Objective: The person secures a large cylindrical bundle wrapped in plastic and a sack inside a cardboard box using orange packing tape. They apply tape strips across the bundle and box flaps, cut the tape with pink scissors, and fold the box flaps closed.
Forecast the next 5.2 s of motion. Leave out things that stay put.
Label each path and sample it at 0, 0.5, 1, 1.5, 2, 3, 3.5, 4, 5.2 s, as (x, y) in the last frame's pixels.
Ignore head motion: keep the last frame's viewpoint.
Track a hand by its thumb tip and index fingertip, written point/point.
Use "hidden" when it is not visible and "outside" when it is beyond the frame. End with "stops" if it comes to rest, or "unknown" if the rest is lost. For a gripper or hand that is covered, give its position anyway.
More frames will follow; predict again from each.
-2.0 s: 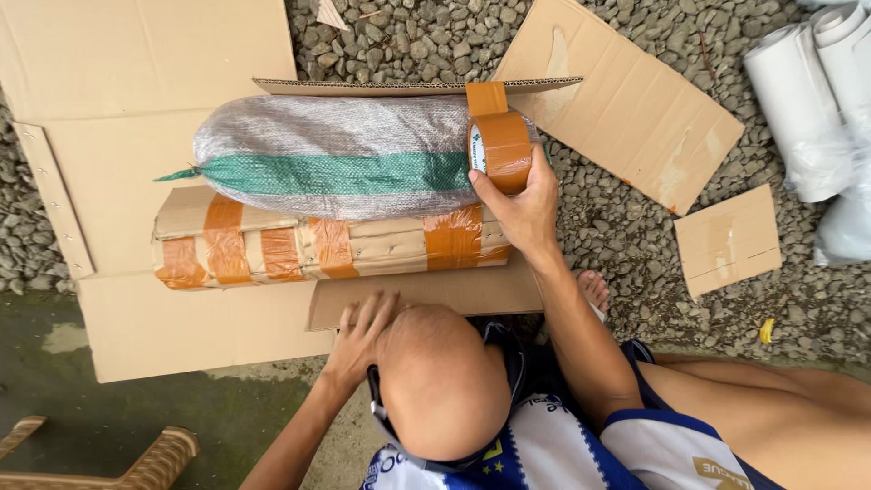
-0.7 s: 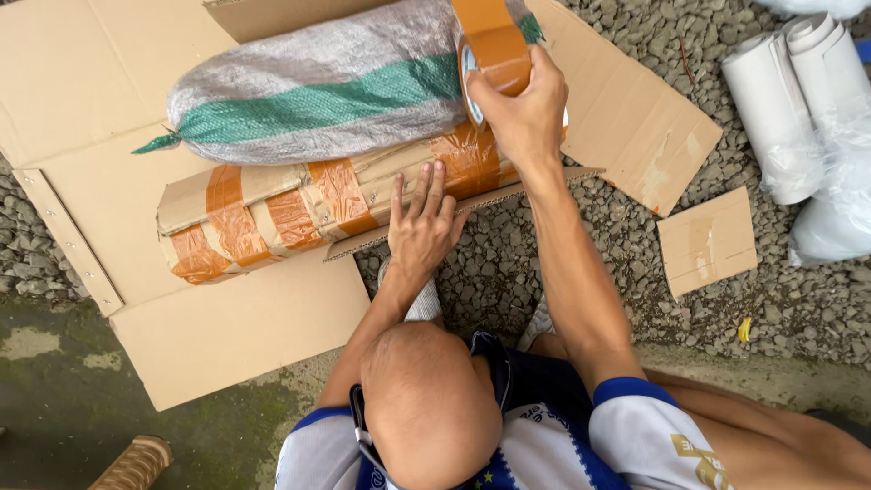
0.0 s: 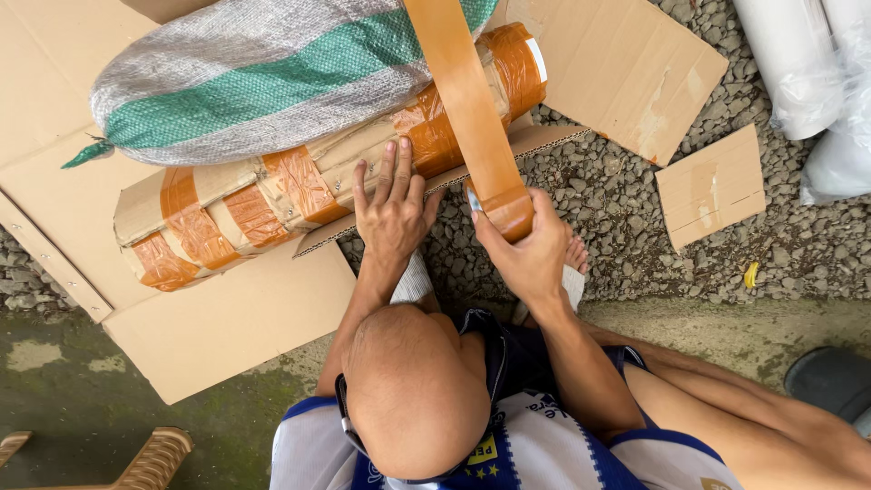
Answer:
orange packing tape roll: (501, 211) (488, 215) (487, 217) (483, 219) (483, 219) (468, 208) hidden hidden (446, 160)
folded cardboard box with flaps: (446, 181) (446, 186) (446, 188) (443, 189) (434, 199) (427, 202) (422, 195) (458, 204) (377, 151)
left hand: (440, 185)/(413, 188) (441, 188)/(414, 188) (446, 193)/(414, 189) (446, 191)/(414, 190) (452, 225)/(497, 198) (424, 231)/(466, 197) (482, 232)/(519, 191) (479, 240)/(509, 217) (383, 394)/(374, 398)
right hand: (478, 216)/(502, 199) (470, 211)/(492, 197) (468, 212)/(489, 201) (465, 213)/(488, 199) (463, 216)/(481, 197) (458, 232)/(500, 183) (388, 14)/outside outside (455, 406)/(404, 400)

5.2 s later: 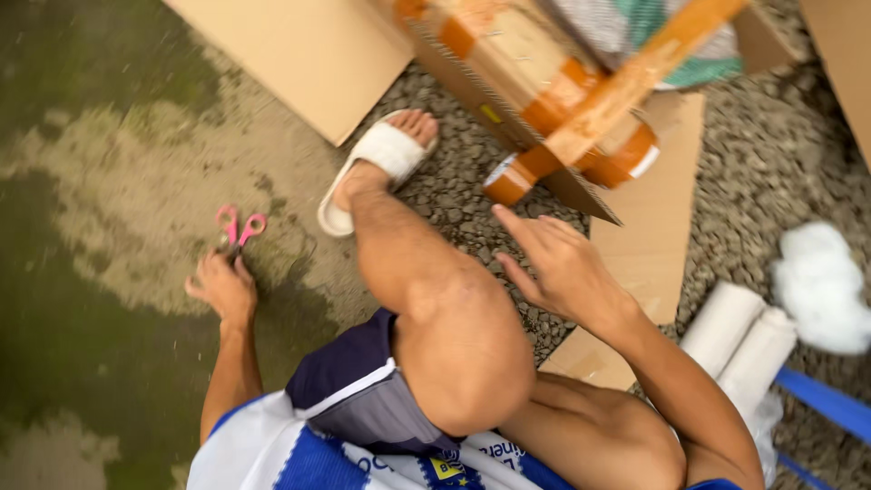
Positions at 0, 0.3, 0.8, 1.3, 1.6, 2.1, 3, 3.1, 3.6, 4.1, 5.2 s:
orange packing tape roll: (509, 181) (509, 181) (509, 181) (509, 181) (531, 170) (529, 183) (528, 184) (527, 184) (528, 183) (528, 180) (491, 218)
pink scissors: (238, 235) (284, 219) (522, 240) (514, 247) (565, 240) (597, 206) (591, 192) (592, 193) (592, 196) (567, 226) (575, 240)
left hand: (237, 253)/(224, 246) (267, 239)/(268, 237) (494, 218)/(497, 215) (512, 216)/(516, 223) (523, 142)/(516, 138) (534, 172)/(538, 161) (537, 175)/(541, 164) (538, 174)/(542, 163) (536, 174)/(541, 162) (538, 173)/(540, 161) (491, 229)/(491, 223)
right hand: (503, 255)/(501, 203) (496, 262)/(489, 230) (528, 262)/(538, 232) (517, 280)/(525, 239) (548, 248)/(563, 226) (584, 223)/(600, 193) (581, 215)/(588, 188) (582, 216)/(588, 188) (582, 217)/(587, 190) (575, 252)/(586, 227) (581, 147)/(579, 149)

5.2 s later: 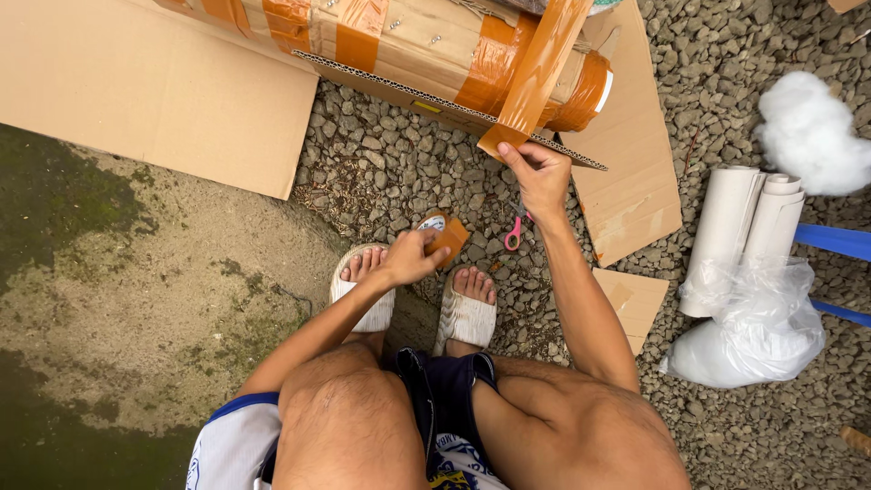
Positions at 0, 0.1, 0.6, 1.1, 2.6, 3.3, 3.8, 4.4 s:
orange packing tape roll: (444, 238) (444, 244) (467, 250) stops
folded cardboard box with flaps: (444, 112) (444, 112) (460, 117) (468, 117) (477, 112) (489, 128) (480, 114) (531, 77)
left hand: (447, 251)/(446, 242) (449, 265)/(444, 256) (515, 140)/(482, 111) (501, 135)/(476, 108) (506, 160)/(540, 125) (363, 97)/(337, 49) (349, 62)/(341, 53) (356, 125)/(349, 122)
right hand: (504, 149)/(503, 150) (505, 148)/(505, 150) (508, 144)/(505, 144) (509, 172)/(507, 184) outside (651, 196)/(645, 177) (589, 154)/(599, 155) (545, 206)/(547, 187)

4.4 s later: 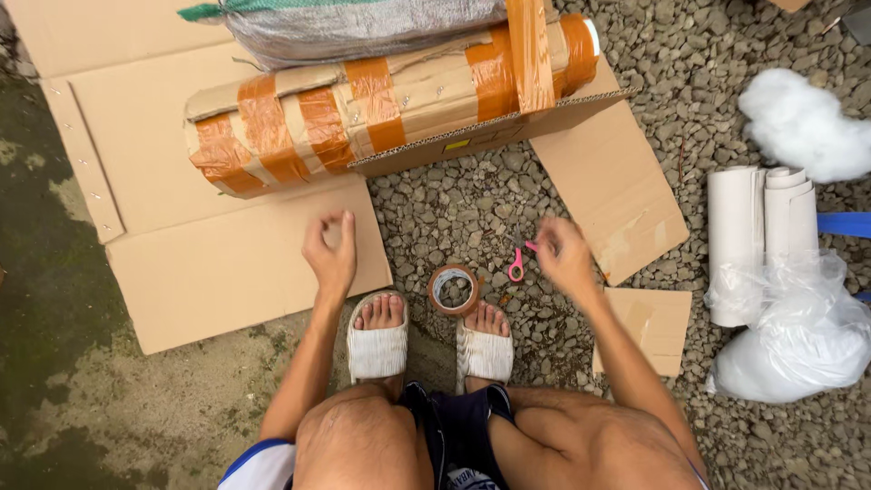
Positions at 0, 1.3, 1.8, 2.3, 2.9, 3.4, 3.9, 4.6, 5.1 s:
orange packing tape roll: (453, 289) (532, 257) (454, 167) outside outside outside outside (351, 23) (374, 118)
left hand: (353, 216)/(347, 216) (519, 265)/(506, 228) (445, 111)/(446, 106) outside outside outside outside (377, 154)/(360, 139) (368, 147)/(356, 138)
right hand: (545, 238)/(542, 220) (501, 283)/(528, 256) (442, 200)/(464, 164) (353, 44)/(378, 7) outside outside (319, 5)/outside (337, 17)/(359, 3) (359, 105)/(383, 91)

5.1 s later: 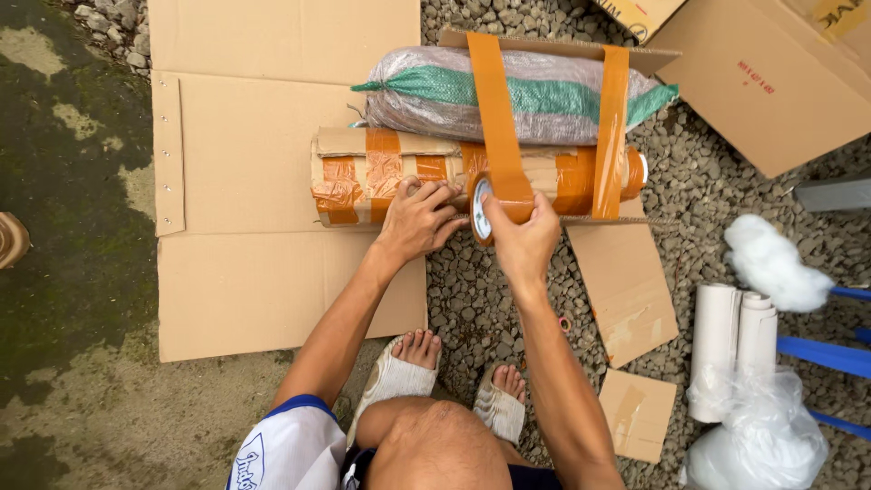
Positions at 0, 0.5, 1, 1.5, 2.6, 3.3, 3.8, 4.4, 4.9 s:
orange packing tape roll: (501, 208) (486, 252) (478, 263) (473, 254) (468, 254) (467, 260) (471, 259) (467, 266) (472, 267)
pink scissors: (562, 323) (562, 323) (562, 323) (562, 323) (562, 323) (541, 326) (540, 319) (531, 253) (516, 250)
left hand: (464, 221)/(453, 209) (459, 222)/(449, 211) (460, 222)/(449, 211) (447, 224)/(457, 206) (433, 238)/(484, 230) (451, 253)/(421, 236) (471, 256)/(459, 246) (471, 262)/(471, 260) (475, 262)/(460, 240)
right hand: (490, 195)/(507, 187) (470, 247)/(487, 242) (462, 257)/(481, 251) (456, 251)/(476, 245) (494, 276)/(513, 257) (540, 342)/(554, 315) (541, 329)/(540, 305) (546, 274)/(535, 247) (531, 273)/(519, 249)

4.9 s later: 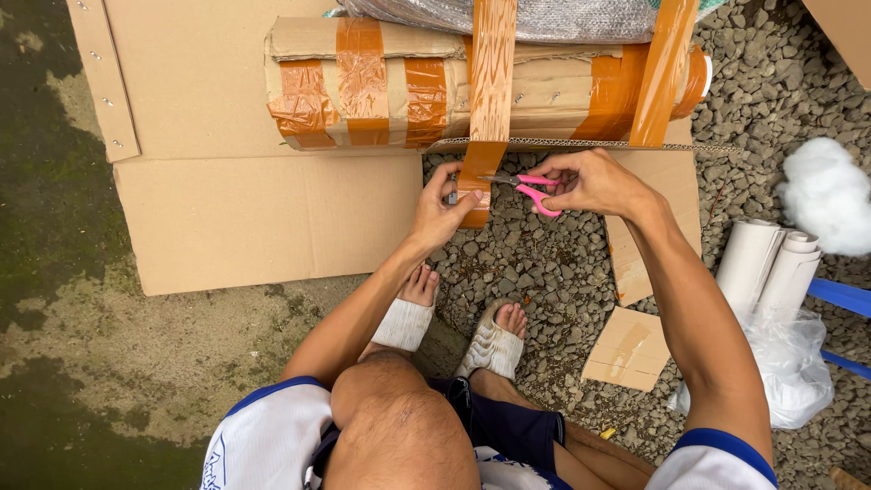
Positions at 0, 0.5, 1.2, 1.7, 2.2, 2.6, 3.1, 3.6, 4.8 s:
orange packing tape roll: (471, 203) (473, 193) (475, 198) (474, 203) (477, 261) (525, 260) stops
pink scissors: (525, 186) (527, 187) (544, 230) (567, 210) stops
left hand: (479, 192)/(464, 164) (479, 186)/(472, 165) (475, 176)/(474, 175) (472, 183)/(472, 185) (482, 255)/(483, 242) (445, 170)/(438, 143) (452, 144)/(444, 136) (451, 142)/(442, 133) (467, 173)/(463, 171)
right hand: (542, 212)/(533, 181) (540, 207)/(529, 182) (538, 235)/(547, 226) (490, 171)/(489, 165) (487, 171)/(490, 169) (488, 174)/(489, 174) (489, 188)/(486, 191) (489, 190)/(486, 193) (484, 194)/(483, 197)

